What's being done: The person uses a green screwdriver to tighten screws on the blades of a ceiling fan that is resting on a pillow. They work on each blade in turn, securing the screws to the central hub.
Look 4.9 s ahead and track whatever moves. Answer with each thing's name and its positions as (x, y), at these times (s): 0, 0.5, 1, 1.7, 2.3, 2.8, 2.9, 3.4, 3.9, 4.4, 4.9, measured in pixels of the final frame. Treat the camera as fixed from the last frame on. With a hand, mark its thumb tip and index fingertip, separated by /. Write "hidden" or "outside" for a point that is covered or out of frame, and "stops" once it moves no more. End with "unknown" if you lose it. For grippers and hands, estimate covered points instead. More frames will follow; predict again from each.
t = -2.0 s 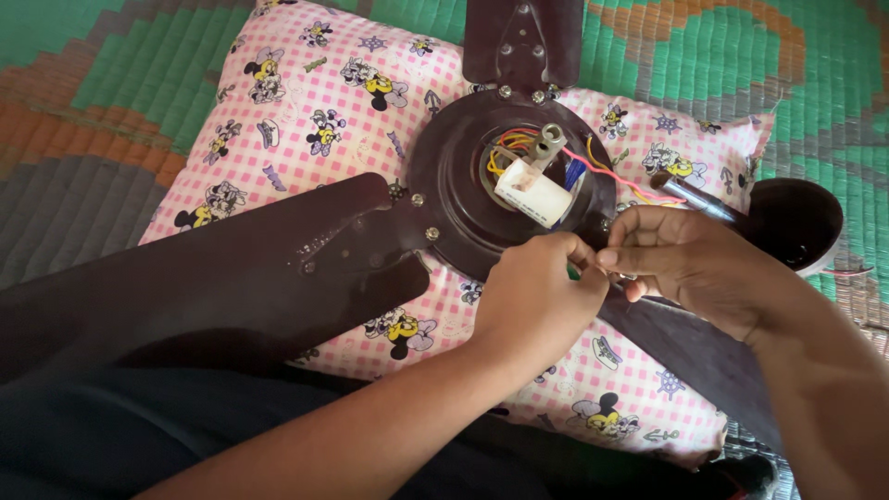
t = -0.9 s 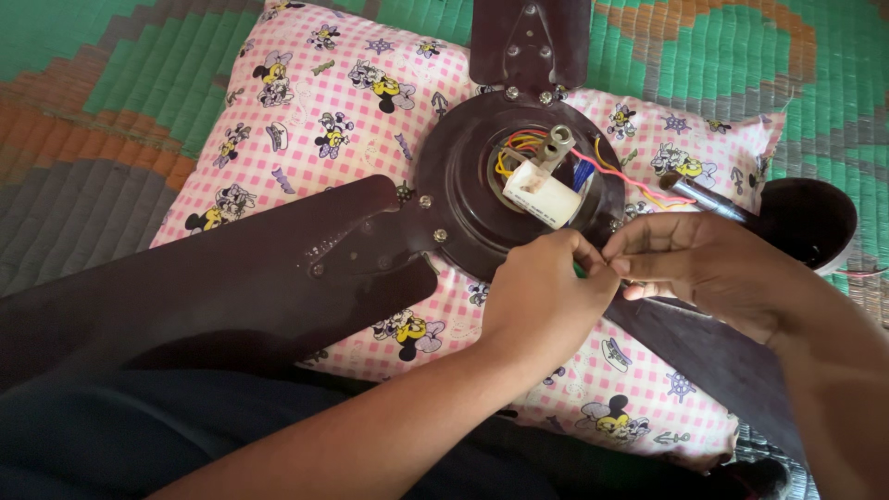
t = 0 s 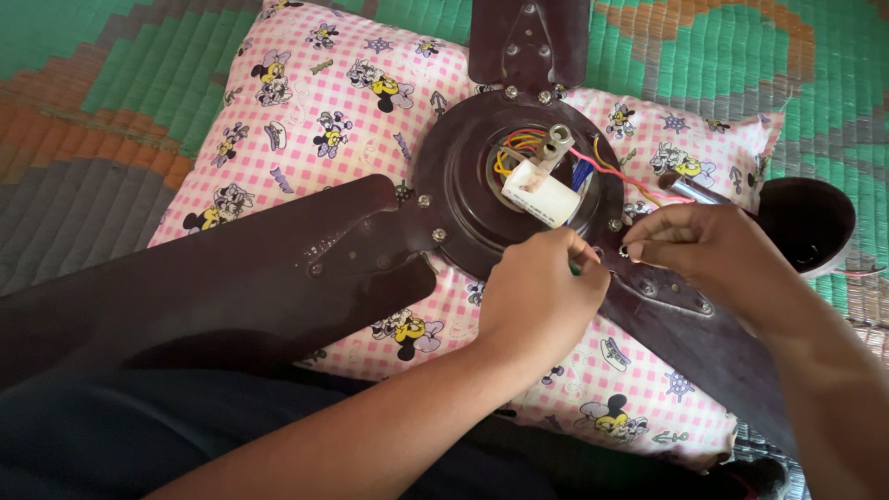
green-handled screwdriver: (575, 267) (574, 268) (572, 266) (572, 266) (572, 267) (573, 267) (573, 267) (571, 267) (573, 267) (576, 267) (644, 207)
small silver screw: hidden hidden hidden (658, 242) (617, 242) (605, 248) (604, 250) (600, 257) (601, 260) (600, 253) hidden
small metal washer: (624, 251) (600, 255) (599, 254) (597, 252) (597, 252) (597, 252) (597, 252) hidden hidden hidden hidden
left hand: (599, 270)/(589, 272) (598, 267)/(588, 271) (595, 269)/(586, 271) (596, 269)/(589, 272) (596, 269)/(586, 269) (600, 270)/(589, 273) (599, 271)/(590, 271) (600, 268)/(589, 273) (598, 269)/(590, 270) (607, 262)/(599, 261) (692, 217)/(679, 202)
right hand: (638, 252)/(630, 246) (612, 254)/(605, 245) (607, 253)/(603, 246) (667, 235)/(645, 232) (629, 244)/(629, 239) (624, 250)/(618, 241) (625, 253)/(616, 244) (611, 253)/(608, 248) (607, 257)/(604, 252) (608, 254)/(601, 244) (636, 313)/(627, 274)

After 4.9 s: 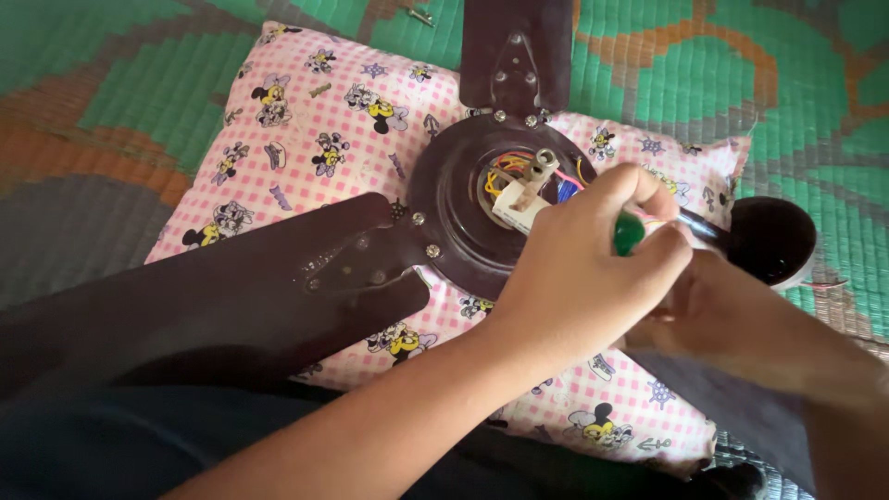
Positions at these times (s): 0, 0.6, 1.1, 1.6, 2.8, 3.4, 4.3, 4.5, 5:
green-handled screwdriver: (626, 233) (671, 215) (752, 202) (730, 212) (708, 211) (705, 225) (709, 229) (708, 227) (696, 221)
left hand: (670, 244)/(658, 229) (635, 242)/(666, 128) (560, 256)/(573, 143) (559, 250)/(573, 150) (558, 244)/(569, 158) stops
right hand: (621, 333)/(612, 295) (656, 245)/(679, 201) (720, 204)/(832, 126) (700, 212)/(804, 156) (789, 200)/(822, 132) (758, 195)/(799, 166) (734, 218)/(787, 175) (734, 226)/(776, 177) (741, 223)/(741, 163)

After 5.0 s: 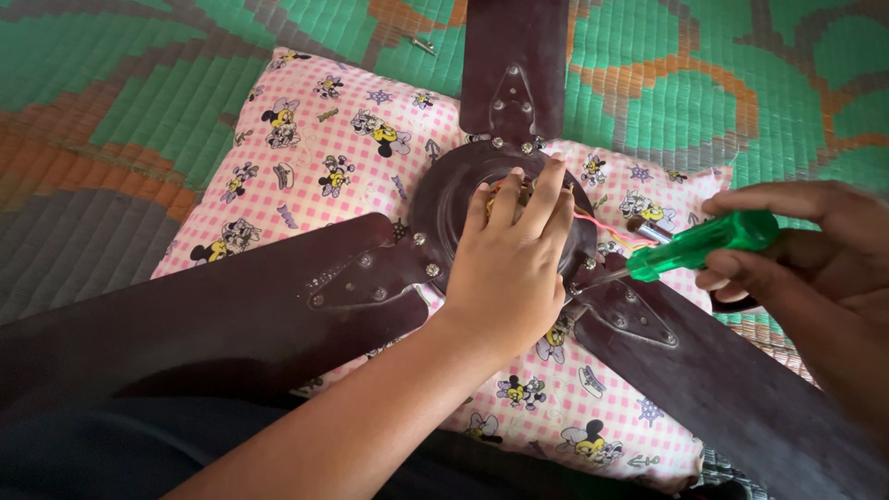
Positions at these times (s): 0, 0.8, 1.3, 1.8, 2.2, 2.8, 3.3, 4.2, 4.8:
green-handled screwdriver: (683, 251) (685, 259) (687, 251) (689, 247) (688, 249) (687, 257) (699, 251) (700, 255) (701, 270)
right hand: (726, 255)/(726, 198) (707, 278)/(725, 222) (742, 246)/(737, 203) (744, 242)/(731, 201) (757, 247)/(725, 209) (739, 258)/(758, 207) (745, 262)/(765, 218) (734, 261)/(755, 189) (716, 268)/(710, 229)

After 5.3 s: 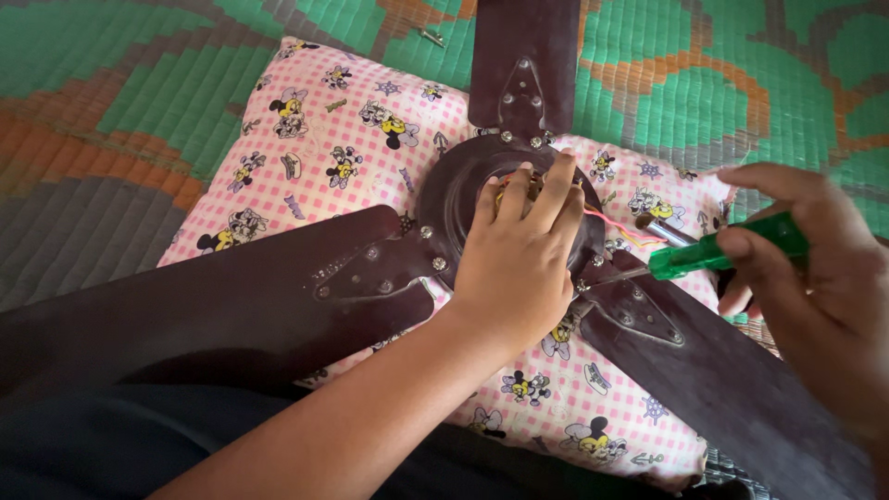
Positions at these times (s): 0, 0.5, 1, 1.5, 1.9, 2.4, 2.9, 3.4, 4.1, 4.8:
right hand: (738, 241)/(739, 185) (733, 242)/(748, 167) (736, 244)/(740, 175) (753, 236)/(756, 160) (746, 239)/(764, 143) (748, 241)/(759, 142) (751, 234)/(735, 183) (737, 232)/(744, 163) (730, 226)/(725, 211) (716, 244)/(720, 190)

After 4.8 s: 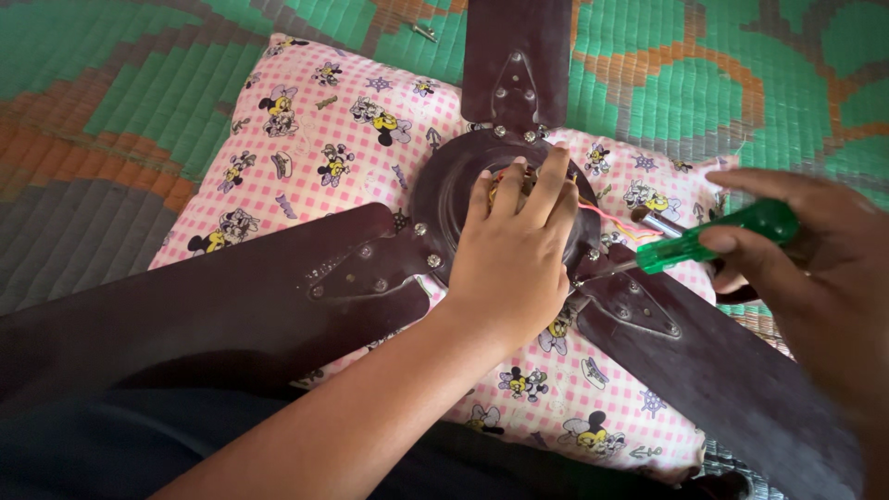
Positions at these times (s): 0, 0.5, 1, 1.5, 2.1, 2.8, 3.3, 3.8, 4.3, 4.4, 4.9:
green-handled screwdriver: (693, 244) (697, 244) (701, 242) (698, 243) (687, 245) (679, 241) (680, 236) (711, 219) (638, 204) (614, 170) (538, 113)
left hand: (555, 254)/(564, 182) (556, 257)/(565, 182) (557, 254)/(566, 183) (555, 256)/(565, 181) (556, 252)/(564, 181) (558, 256)/(566, 182) (555, 256)/(564, 184) (565, 255)/(567, 177) (568, 184)/(555, 133) (548, 143)/(548, 135) (342, 61)/(402, 53)
right hand: (714, 234)/(717, 179) (733, 229)/(740, 163) (731, 250)/(713, 176) (711, 256)/(713, 229) (682, 240)/(709, 236) (654, 255)/(664, 232) (640, 239)/(705, 223) (682, 197)/(723, 198) (694, 140)/(614, 149) (672, 113)/(599, 121) (508, 58)/(496, 76)

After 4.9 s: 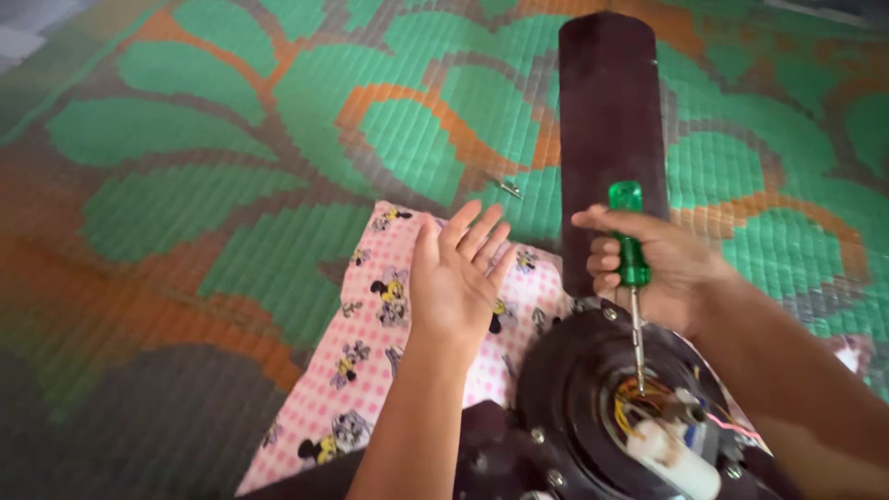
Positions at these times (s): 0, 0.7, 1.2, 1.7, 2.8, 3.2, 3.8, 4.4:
green-handled screwdriver: (632, 264) (512, 175) (495, 190) (496, 185) (758, 399) outside outside outside
long metal bolt with nut: (510, 187) (510, 187) hidden hidden (675, 311) (643, 426) (615, 447) (615, 442)
left hand: (426, 220)/(480, 202) (409, 241)/(463, 211) (415, 241)/(470, 212) (417, 240)/(472, 213) (556, 284)/(630, 287) (611, 386)/(689, 417) (604, 413)/(651, 433) (592, 401)/(654, 433)
right hand: (596, 211)/(579, 224) (519, 195)/(519, 181) (520, 211)/(521, 195) (497, 211)/(510, 196) (698, 335)/(679, 341) (731, 487)/(696, 457) outside outside

